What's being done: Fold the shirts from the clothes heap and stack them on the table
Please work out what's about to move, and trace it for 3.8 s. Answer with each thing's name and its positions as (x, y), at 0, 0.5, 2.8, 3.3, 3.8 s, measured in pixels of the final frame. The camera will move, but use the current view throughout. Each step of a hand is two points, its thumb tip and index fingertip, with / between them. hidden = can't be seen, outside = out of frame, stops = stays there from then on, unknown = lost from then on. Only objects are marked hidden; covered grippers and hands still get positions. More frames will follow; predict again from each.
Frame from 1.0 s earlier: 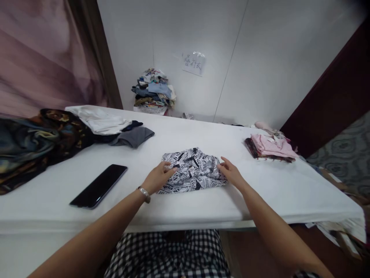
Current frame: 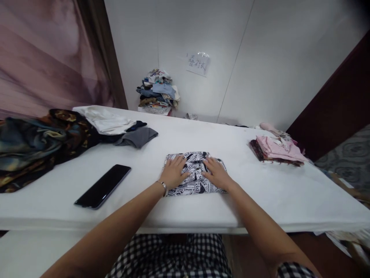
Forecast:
black-and-white printed shirt: (194, 174) (194, 175) hidden (272, 143) (278, 144)

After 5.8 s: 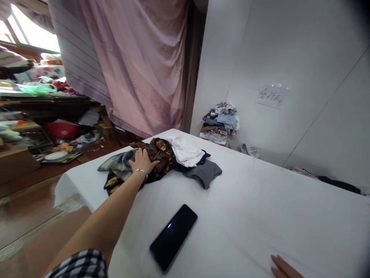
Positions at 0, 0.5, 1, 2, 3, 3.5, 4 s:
blue and yellow plaid shirt: (121, 162) (115, 165) (135, 150) (273, 226) (320, 255) (353, 276) (306, 232)
left hand: (160, 158)/(148, 147) (146, 161)/(130, 152) (136, 131)/(139, 135) (256, 210)/(248, 197) unknown

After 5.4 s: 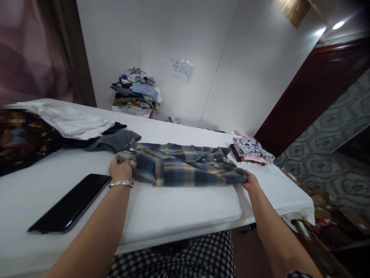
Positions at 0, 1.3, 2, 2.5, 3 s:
right hand: (241, 170)/(241, 168) (213, 173)/(211, 174) (192, 143)/(192, 145) (195, 151)/(194, 151) (223, 193)/(215, 186)

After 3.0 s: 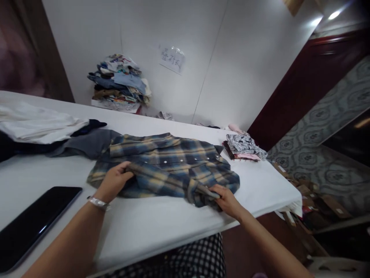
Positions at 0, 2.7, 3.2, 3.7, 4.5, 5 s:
blue and yellow plaid shirt: (168, 167) (169, 175) (171, 177) (167, 174) stops
right hand: (215, 198)/(206, 191) (239, 179)/(239, 183) (212, 173)/(211, 166) (209, 163)/(208, 158) (206, 181)/(202, 177) (202, 186)/(199, 180)

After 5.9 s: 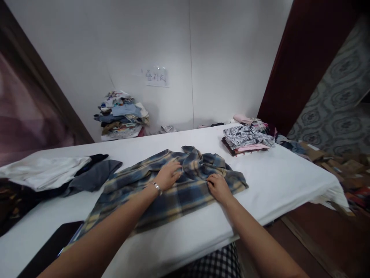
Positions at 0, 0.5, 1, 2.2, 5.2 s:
blue and yellow plaid shirt: (165, 189) (173, 182) (168, 187) (159, 189) (158, 188)
left hand: (181, 172)/(182, 168) (199, 158)/(202, 159) (182, 135)/(181, 136) (118, 215)/(133, 202) unknown
right hand: (209, 182)/(205, 182) (209, 181)/(205, 182) (210, 181)/(205, 174) (222, 173)/(220, 169) (234, 189)/(229, 184)

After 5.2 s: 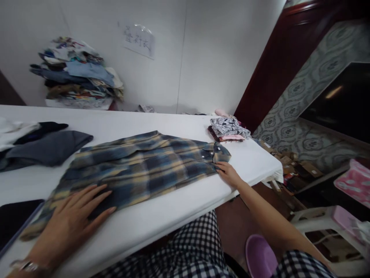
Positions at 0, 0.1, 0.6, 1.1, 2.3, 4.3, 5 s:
blue and yellow plaid shirt: (142, 168) (143, 169) (150, 170) (150, 170) (146, 175) (150, 161) (148, 170)
right hand: (218, 170)/(214, 166) (217, 170)/(213, 167) (191, 186)/(187, 173) (162, 183)/(161, 170) (143, 149)/(138, 149) (204, 86)/(205, 83) (241, 161)/(239, 155)

